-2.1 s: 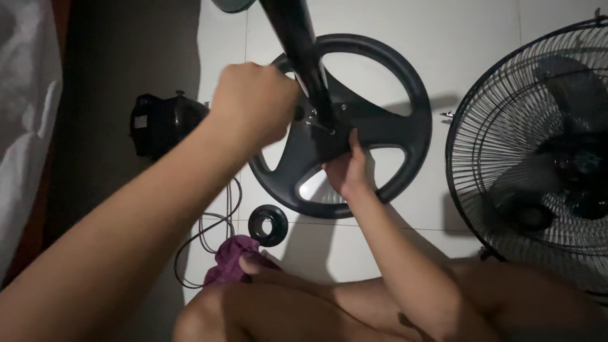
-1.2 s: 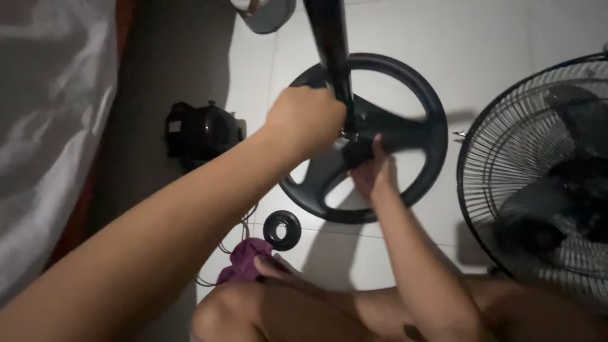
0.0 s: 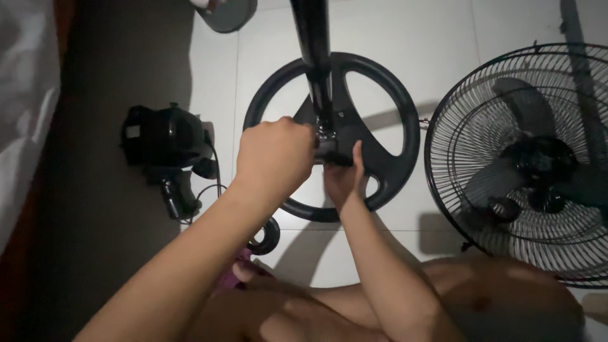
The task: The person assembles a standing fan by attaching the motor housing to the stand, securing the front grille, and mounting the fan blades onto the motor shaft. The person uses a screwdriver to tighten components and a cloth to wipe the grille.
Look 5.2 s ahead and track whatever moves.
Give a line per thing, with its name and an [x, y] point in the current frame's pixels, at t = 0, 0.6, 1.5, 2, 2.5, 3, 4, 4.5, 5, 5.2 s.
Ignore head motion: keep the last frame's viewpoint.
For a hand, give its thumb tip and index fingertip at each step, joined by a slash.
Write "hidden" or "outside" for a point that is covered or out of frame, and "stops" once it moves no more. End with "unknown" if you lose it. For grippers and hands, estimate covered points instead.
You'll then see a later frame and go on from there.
black fan stand with round base and pole: [326, 125] [331, 121] [326, 127] [325, 127] [300, 52] stops
screwdriver with orange and black handle: [315, 152] hidden hidden hidden [208, 182] [235, 221] hidden hidden [236, 194] [236, 194]
black plastic ring cover: [263, 236] [263, 236] [263, 236] [263, 236] [263, 236] [251, 249] hidden hidden outside outside
left hand: [301, 149]/[296, 151] [305, 144]/[304, 136] [328, 115]/[328, 113] [298, 118]/[299, 120] [207, 198]/[194, 189] [247, 230]/[237, 227] unknown
right hand: [361, 140]/[342, 132] [360, 143]/[344, 136] [361, 145]/[343, 136] [360, 146]/[343, 138] [331, 162]/[331, 162] [264, 270]/[242, 236] unknown

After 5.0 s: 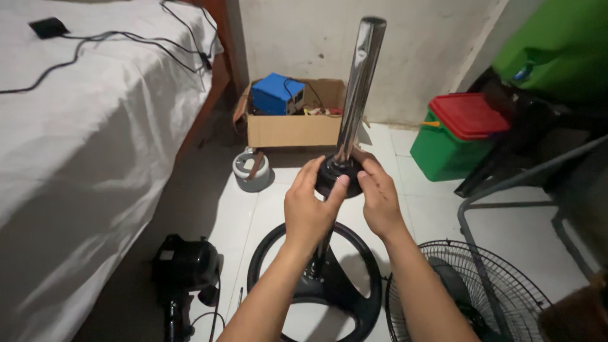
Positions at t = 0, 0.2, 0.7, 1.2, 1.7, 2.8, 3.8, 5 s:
black fan stand with round base and pole: [321, 252] [321, 252] [321, 252] [321, 252] [321, 252] [304, 223] [303, 180] [310, 203]
black plastic ring cover: [340, 176] [334, 187] [321, 273] [319, 286] [308, 282] [304, 254] stops
left hand: [345, 180]/[324, 158] [341, 189]/[316, 167] [326, 278]/[311, 259] [315, 306]/[291, 279] [311, 303]/[311, 288] [250, 294]/[250, 290] [322, 49]/[290, 5] [299, 161]/[276, 134]
right hand: [361, 174]/[347, 152] [354, 186]/[341, 165] [331, 271]/[320, 261] [339, 296]/[333, 274] [308, 290]/[304, 273] [313, 205]/[319, 198] [301, 136]/[301, 122] [294, 173]/[299, 171]

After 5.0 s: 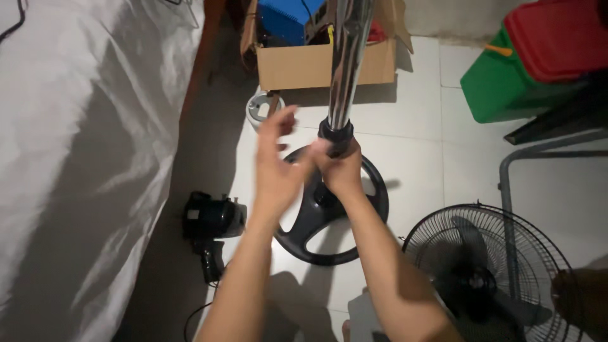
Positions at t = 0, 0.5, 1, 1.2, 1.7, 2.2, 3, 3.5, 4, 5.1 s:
black fan stand with round base and pole: [331, 181] [329, 181] [331, 193] [332, 199] [327, 196] [322, 191] stops
black fan motor housing: [211, 219] [211, 219] [211, 219] [211, 219] [211, 219] [211, 219] [211, 219] [211, 219] [186, 222] [230, 41]
left hand: [319, 150]/[291, 115] [290, 113]/[275, 87] [401, 16]/[386, 54] [395, 32]/[380, 68] [370, 58]/[365, 70] [370, 84]/[355, 106] [280, 194]/[259, 173] [211, 232]/[207, 225] [193, 267]/[180, 267] [235, 190]/[222, 173]
right hand: [314, 148]/[319, 145] [315, 148]/[321, 151] [315, 153]/[324, 146] [314, 154]/[324, 148] [305, 155]/[316, 145] [308, 150]/[318, 144] [310, 142]/[325, 138] [216, 239]/[215, 242] [188, 258]/[196, 255] [251, 103]/[189, 115]

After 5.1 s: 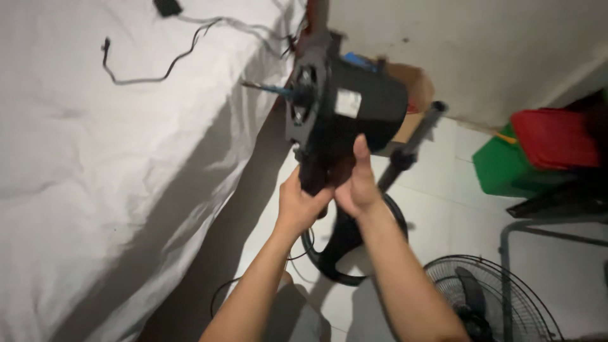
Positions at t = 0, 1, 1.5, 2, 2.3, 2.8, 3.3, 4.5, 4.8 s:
black fan stand with round base and pole: [380, 190] [415, 205] [416, 198] [405, 204] [412, 213] [416, 220] [409, 227] [401, 216] [420, 227]
black fan motor housing: [347, 106] outside outside [567, 44] [549, 65] [541, 67] [548, 72] [557, 49] [582, 68]
left hand: [330, 186]/[321, 176] [490, 75]/[480, 74] [488, 95]/[480, 86] [495, 122]/[480, 118] [494, 132]/[482, 119] [500, 147]/[480, 115] [500, 152]/[483, 107] [462, 156]/[444, 116] [455, 162]/[448, 116]
right hand: [365, 141]/[322, 139] [445, 146]/[456, 112] [428, 145]/[432, 131] [410, 170]/[414, 154] [421, 164]/[419, 167] [427, 170]/[424, 168] [427, 171]/[429, 171] [415, 185]/[412, 165] [414, 180]/[445, 162]

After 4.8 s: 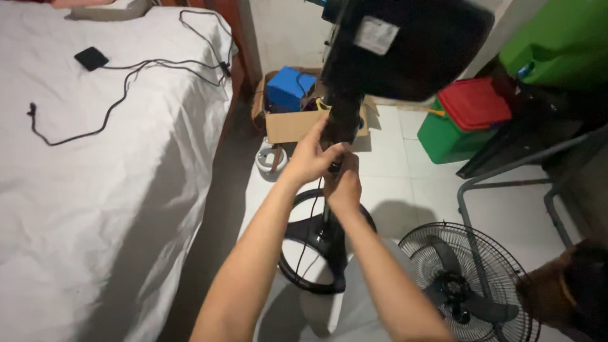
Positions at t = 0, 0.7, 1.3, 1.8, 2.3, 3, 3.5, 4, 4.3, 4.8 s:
black fan motor housing: [399, 49] [398, 55] [394, 35] [399, 37] [393, 40] [394, 47] [394, 49] [395, 59] [394, 59] [389, 61]
left hand: [343, 147]/[327, 111] [346, 138]/[325, 105] [348, 135]/[325, 105] [349, 137]/[328, 105] [345, 139]/[325, 105] [346, 145]/[327, 108] stops
right hand: [325, 171]/[343, 148] [363, 119]/[356, 123] [355, 134]/[357, 114] [369, 120]/[357, 118] [364, 124]/[356, 119] [358, 139]/[358, 121] [363, 123]/[363, 127] [363, 122]/[357, 138] [358, 140]/[359, 128] [359, 127]/[354, 124]

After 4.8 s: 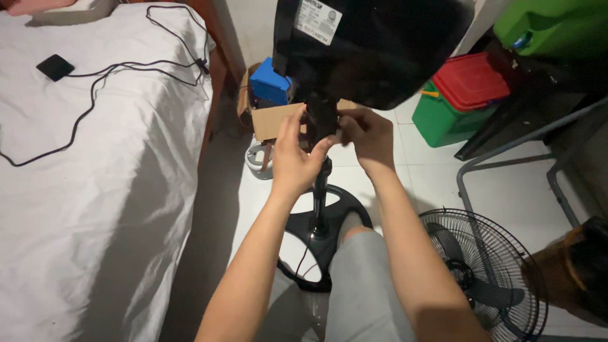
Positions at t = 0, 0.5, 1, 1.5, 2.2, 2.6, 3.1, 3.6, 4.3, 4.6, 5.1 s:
black fan motor housing: [366, 48] [367, 47] [365, 47] [359, 45] [355, 47] [362, 41] [373, 45] [380, 50] [394, 50] [389, 53] [383, 51]
left hand: [332, 141]/[307, 107] [334, 140]/[305, 107] [331, 142]/[306, 107] [330, 141]/[307, 108] [331, 147]/[301, 106] [331, 143]/[311, 103] [333, 127]/[326, 110] [336, 128]/[327, 110] [339, 126]/[316, 96] [335, 128]/[317, 99] [333, 131]/[318, 103]
right hand: [345, 118]/[339, 117] [373, 119]/[341, 148] [357, 114]/[346, 121] [343, 127]/[337, 117] [341, 120]/[334, 137] [342, 135]/[336, 116] [348, 123]/[341, 113] [353, 119]/[347, 115] [352, 118]/[349, 124] [352, 123]/[342, 123] [350, 127]/[345, 124]

